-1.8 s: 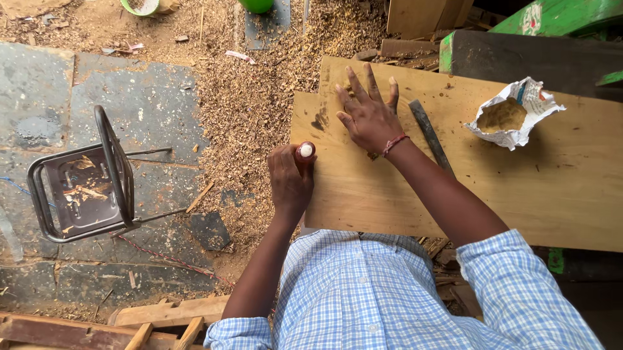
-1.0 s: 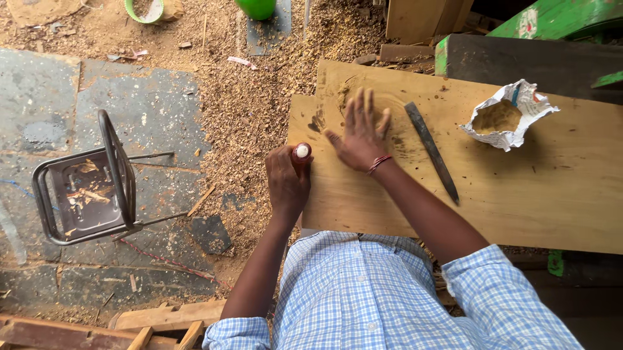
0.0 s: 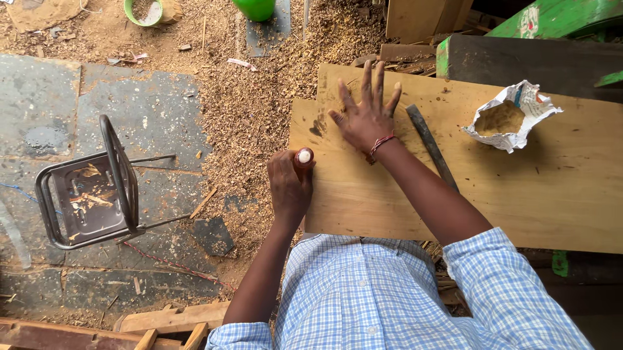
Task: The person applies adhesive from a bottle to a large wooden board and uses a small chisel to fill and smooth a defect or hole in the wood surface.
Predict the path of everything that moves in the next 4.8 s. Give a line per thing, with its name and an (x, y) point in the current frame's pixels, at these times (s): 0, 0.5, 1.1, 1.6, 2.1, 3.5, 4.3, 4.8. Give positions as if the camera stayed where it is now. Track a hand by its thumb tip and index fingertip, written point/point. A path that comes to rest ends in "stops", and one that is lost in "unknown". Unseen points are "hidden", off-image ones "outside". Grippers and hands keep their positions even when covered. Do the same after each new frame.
maroon and yellow glue bottle with white nozzle: (304, 159) (304, 160) (304, 159) (304, 159) (303, 159) (301, 158) (375, 116) (374, 102)
left hand: (311, 164)/(296, 153) (312, 163)/(296, 153) (312, 163)/(296, 153) (312, 163)/(296, 153) (310, 162)/(295, 153) (310, 161)/(293, 152) (360, 156)/(340, 130) (301, 172)/(272, 156)
right hand: (329, 110)/(340, 79) (344, 108)/(346, 78) (342, 115)/(355, 72) (318, 132)/(354, 98) (329, 137)/(323, 109) (340, 117)/(345, 81) (371, 132)/(371, 114) (383, 112)/(377, 90)

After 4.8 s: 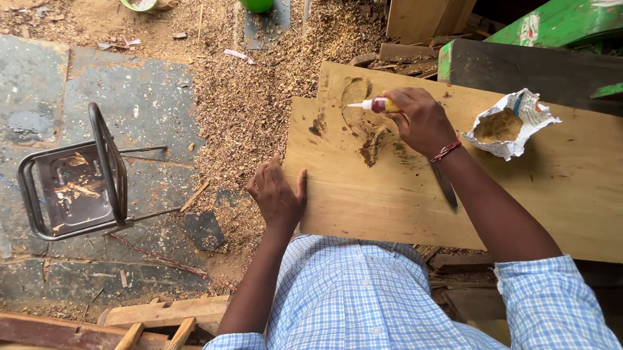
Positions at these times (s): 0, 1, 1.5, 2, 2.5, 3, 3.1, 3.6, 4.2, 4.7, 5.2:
maroon and yellow glue bottle with white nozzle: (383, 105) (382, 92) (380, 100) (380, 87) (380, 90) (377, 96) (378, 95) (380, 93) (383, 101) (322, 175) (298, 176)
left hand: (304, 172)/(276, 155) (303, 172)/(280, 154) (303, 170)/(280, 154) (302, 171)/(280, 155) (301, 170)/(279, 155) (301, 171)/(280, 156) (301, 171)/(280, 157) (301, 170)/(281, 157) (306, 175)/(281, 160) (334, 186)/(317, 165) (316, 184)/(303, 179)
right hand: (391, 116)/(387, 93) (393, 99)/(385, 81) (392, 106)/(383, 92) (394, 92)/(384, 75) (394, 95)/(384, 79) (390, 100)/(382, 86) (390, 100)/(382, 85) (393, 96)/(386, 82) (380, 114)/(384, 96) (341, 181)/(331, 164) (372, 94)/(363, 83)

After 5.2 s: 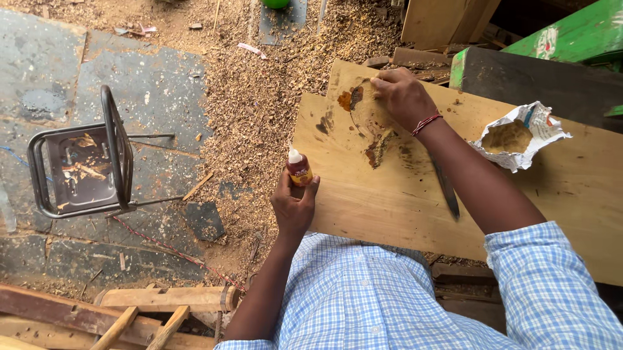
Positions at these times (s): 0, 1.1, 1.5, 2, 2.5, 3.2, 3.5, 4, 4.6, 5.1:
flat dark metal chisel blade: (444, 185) (444, 185) (444, 185) (444, 185) (444, 185) (444, 185) (444, 185) (444, 185) (444, 185) (435, 175)
left hand: (316, 177)/(304, 172) (319, 180)/(301, 163) (321, 179)/(303, 163) (320, 178)/(301, 160) (321, 177)/(301, 160) (322, 177)/(302, 159) (321, 177)/(301, 159) (320, 176)/(301, 158) (319, 176)/(299, 159) (320, 178)/(304, 158)
right hand: (379, 93)/(371, 80) (364, 91)/(363, 87) (395, 77)/(389, 71) (380, 102)/(378, 101) (363, 100)/(358, 96) (366, 83)/(362, 80) (367, 85)/(362, 84) (356, 121)/(382, 85) (376, 118)/(410, 89) (433, 152)/(443, 131)

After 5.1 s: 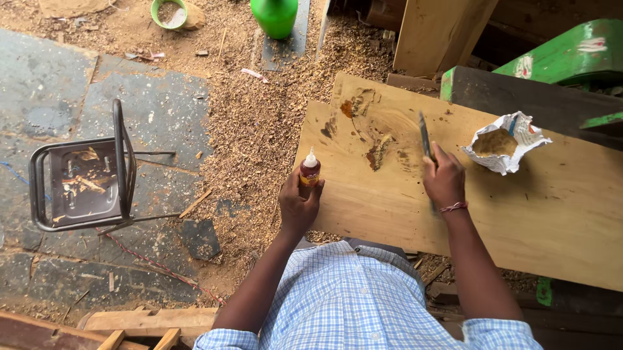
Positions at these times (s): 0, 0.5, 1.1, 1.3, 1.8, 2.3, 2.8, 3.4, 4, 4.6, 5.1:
maroon and yellow glue bottle with white nozzle: (310, 170) (309, 170) (311, 170) (312, 171) (312, 170) (303, 168) (290, 205) (309, 244) (316, 244) (312, 249) (313, 253)
flat dark metal chisel blade: (428, 157) (384, 129) (377, 141) (366, 146) (351, 151) (377, 156) (418, 116) (408, 105) (402, 114) (395, 124) (393, 117)
left hand: (322, 180)/(306, 163) (321, 179)/(305, 162) (323, 179)/(307, 162) (325, 179)/(308, 164) (325, 180)/(307, 163) (321, 175)/(307, 168) (309, 206)/(297, 206) (327, 240)/(313, 240) (334, 241)/(318, 239) (331, 244)/(319, 246) (332, 248)/(319, 250)
right hand: (425, 159)/(433, 140) (390, 127)/(397, 113) (378, 125)/(385, 115) (369, 128)/(379, 121) (360, 135)/(368, 135) (348, 127)/(359, 131) (365, 123)/(365, 115) (363, 111)/(359, 108) (360, 116)/(360, 113) (354, 125)/(355, 124) (355, 117)/(353, 113)

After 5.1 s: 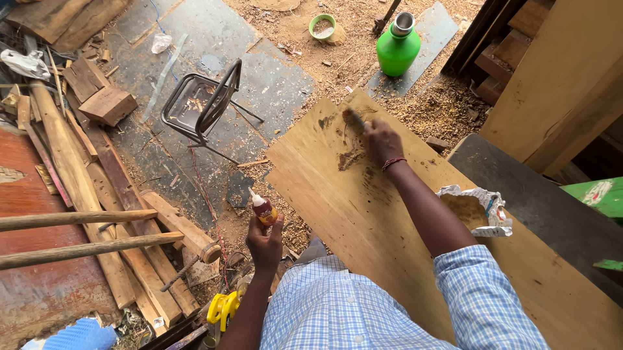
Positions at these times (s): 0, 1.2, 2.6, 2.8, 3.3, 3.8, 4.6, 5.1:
maroon and yellow glue bottle with white nozzle: (264, 211) (257, 219) (251, 201) stops
flat dark metal chisel blade: (358, 122) (382, 119) (340, 131) (341, 133) (350, 131) (341, 161) stops
left hand: (280, 217)/(272, 214) (274, 224)/(263, 215) (266, 207)/(258, 203) stops
right hand: (367, 131)/(369, 128) (381, 130)/(386, 130) (344, 143)/(347, 137) (345, 146)/(347, 140) (355, 141)/(355, 137) (336, 156)/(342, 150) (333, 148)/(340, 130) (336, 149)/(344, 133)

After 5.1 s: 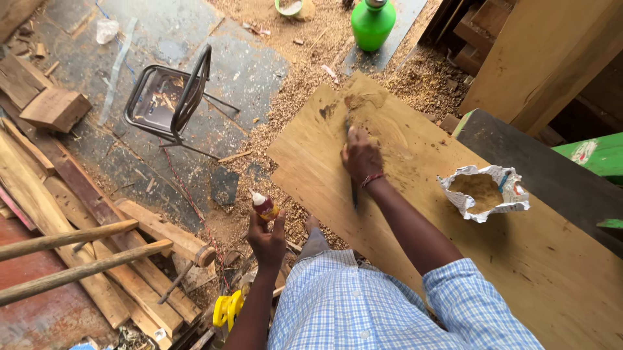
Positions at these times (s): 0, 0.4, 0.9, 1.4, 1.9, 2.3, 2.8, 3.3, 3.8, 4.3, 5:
maroon and yellow glue bottle with white nozzle: (265, 208) (265, 211) (264, 213) (262, 214) (263, 209) (301, 191) (383, 148) (384, 142) (377, 136) (377, 136) (377, 131)
flat dark metal chisel blade: (351, 158) (359, 150) (352, 150) (340, 167) (325, 172) (393, 179) (385, 192) stops
left hand: (282, 212)/(272, 208) (282, 217)/(272, 212) (280, 218)/(270, 212) (279, 218)/(269, 212) (277, 217)/(266, 208) (311, 197)/(302, 179) (358, 187)/(349, 159) (301, 178)/(292, 161) (306, 176)/(285, 162) (304, 177)/(286, 167) (305, 178)/(286, 170)
right hand: (347, 144)/(354, 127) (355, 135)/(359, 116) (350, 133)/(358, 116) (331, 161)/(332, 145) (330, 177)/(328, 166) (386, 181)/(399, 161) (374, 149)/(388, 134) (377, 147)/(388, 132) (369, 138)/(378, 122) (371, 139)/(378, 124) (371, 134)/(380, 119)

